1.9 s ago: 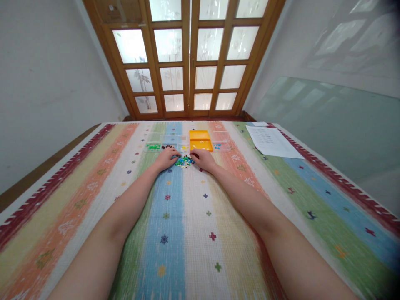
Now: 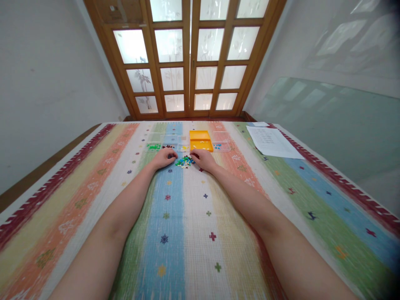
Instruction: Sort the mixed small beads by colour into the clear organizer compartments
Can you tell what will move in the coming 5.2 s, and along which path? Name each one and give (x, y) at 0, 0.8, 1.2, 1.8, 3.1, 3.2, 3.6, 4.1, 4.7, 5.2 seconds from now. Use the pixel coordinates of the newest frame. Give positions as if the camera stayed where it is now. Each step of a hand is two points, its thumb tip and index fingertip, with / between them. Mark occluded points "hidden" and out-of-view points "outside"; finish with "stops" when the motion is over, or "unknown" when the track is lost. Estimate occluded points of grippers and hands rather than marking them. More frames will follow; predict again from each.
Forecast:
small green bead: hidden (175, 151) (152, 142) (150, 142) hidden hidden hidden hidden hidden hidden
small dark red bead: hidden hidden hidden hidden hidden hidden (181, 157) (164, 144) hidden hidden
left hand: (175, 159)/(177, 158) (175, 152)/(176, 152) (153, 142)/(154, 141) (150, 145)/(151, 142) (178, 165)/(181, 164) (179, 165)/(181, 164) (180, 159)/(180, 160) (164, 145)/(165, 144) (162, 146)/(164, 144) (175, 157)/(177, 158)

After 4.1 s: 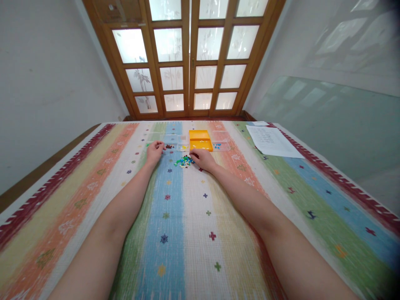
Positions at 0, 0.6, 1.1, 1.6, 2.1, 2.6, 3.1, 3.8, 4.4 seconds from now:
small green bead: hidden hidden hidden (178, 160) (175, 151) (149, 140) hidden hidden hidden
left hand: (164, 144)/(164, 144) (162, 146)/(164, 144) (174, 157)/(177, 157) (178, 162)/(179, 162) (175, 153)/(175, 153) (149, 142)/(149, 140) (151, 145)/(151, 140) (162, 146)/(165, 145) (175, 156)/(178, 156)
right hand: (191, 156)/(190, 157) (192, 156)/(189, 157) (191, 156)/(190, 157) (191, 155)/(190, 157) (191, 155)/(190, 156) (191, 156)/(190, 157) (184, 165)/(181, 164) (180, 168)/(179, 168) (207, 144)/(205, 141)

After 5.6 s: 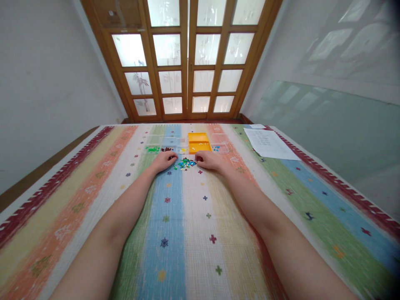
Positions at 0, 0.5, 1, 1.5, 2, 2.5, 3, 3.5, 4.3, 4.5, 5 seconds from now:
small blue bead: hidden hidden (194, 157) (195, 156) (202, 146) (220, 142) hidden hidden hidden hidden hidden
small dark red bead: hidden hidden hidden hidden hidden hidden hidden (181, 158) (170, 148) hidden hidden
left hand: (176, 159)/(178, 160) (176, 159)/(178, 160) (176, 159)/(178, 160) (176, 159)/(178, 160) (176, 159)/(178, 160) (176, 159)/(178, 160) (180, 159)/(185, 158) (179, 160)/(183, 160) (167, 151)/(171, 147) (169, 153)/(173, 146) (177, 158)/(182, 157)
right hand: (199, 163)/(197, 163) (197, 159)/(195, 159) (195, 159)/(195, 160) (197, 161)/(196, 161) (204, 151)/(202, 151) (222, 144)/(218, 141) (213, 145)/(208, 144) (205, 149)/(201, 148) (203, 150)/(199, 150) stops

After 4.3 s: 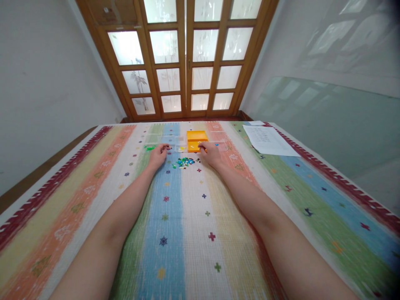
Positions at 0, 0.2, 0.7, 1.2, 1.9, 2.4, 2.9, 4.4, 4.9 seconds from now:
small dark red bead: hidden hidden hidden (179, 159) (170, 148) (168, 146) hidden hidden hidden
small green bead: hidden hidden hidden hidden hidden hidden hidden (176, 160) (155, 144)
left hand: (166, 150)/(169, 146) (167, 152)/(171, 145) (176, 157)/(181, 155) (178, 160)/(181, 160) (170, 152)/(172, 152) (166, 149)/(168, 148) (166, 150)/(169, 145) (175, 162)/(177, 163) (155, 146)/(156, 145)

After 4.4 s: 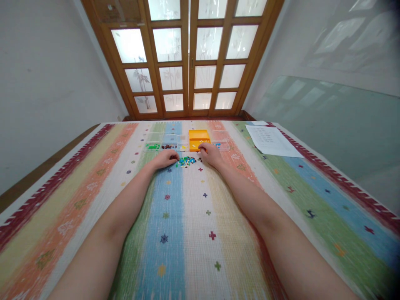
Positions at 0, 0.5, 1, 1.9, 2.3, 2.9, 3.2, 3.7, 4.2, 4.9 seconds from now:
small green bead: (178, 159) (156, 142) (154, 141) hidden hidden hidden hidden hidden hidden hidden
small green bead: hidden hidden hidden hidden (176, 161) (160, 144) (154, 144) hidden hidden hidden
small green bead: hidden hidden hidden hidden hidden hidden hidden hidden (178, 160) (167, 147)
left hand: (176, 161)/(178, 162) (157, 144)/(158, 143) (154, 143)/(156, 143) (175, 162)/(176, 162) (173, 162)/(175, 162) (161, 147)/(161, 146) (155, 146)/(155, 145) (167, 153)/(168, 152) (177, 163)/(178, 161) (167, 150)/(168, 149)

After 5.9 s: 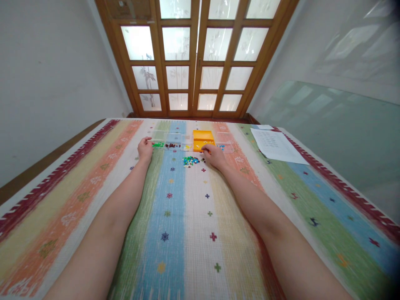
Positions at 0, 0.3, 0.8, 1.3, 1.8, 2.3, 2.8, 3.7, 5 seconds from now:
small blue bead: hidden hidden (197, 158) (198, 154) (204, 145) (223, 141) (224, 141) hidden hidden
left hand: (151, 144)/(152, 139) (152, 143)/(154, 139) (154, 143)/(157, 139) (155, 143)/(158, 140) (157, 144)/(160, 141) (161, 146)/(165, 144) (166, 148)/(169, 148) (169, 150)/(172, 150) (187, 160)/(188, 161)
right hand: (205, 151)/(201, 151) (202, 160)/(198, 161) (200, 162)/(197, 161) (199, 157)/(199, 156) (205, 148)/(204, 147) (224, 142)/(222, 141) (226, 142)/(224, 141) (197, 163)/(197, 162) (211, 146)/(208, 146)

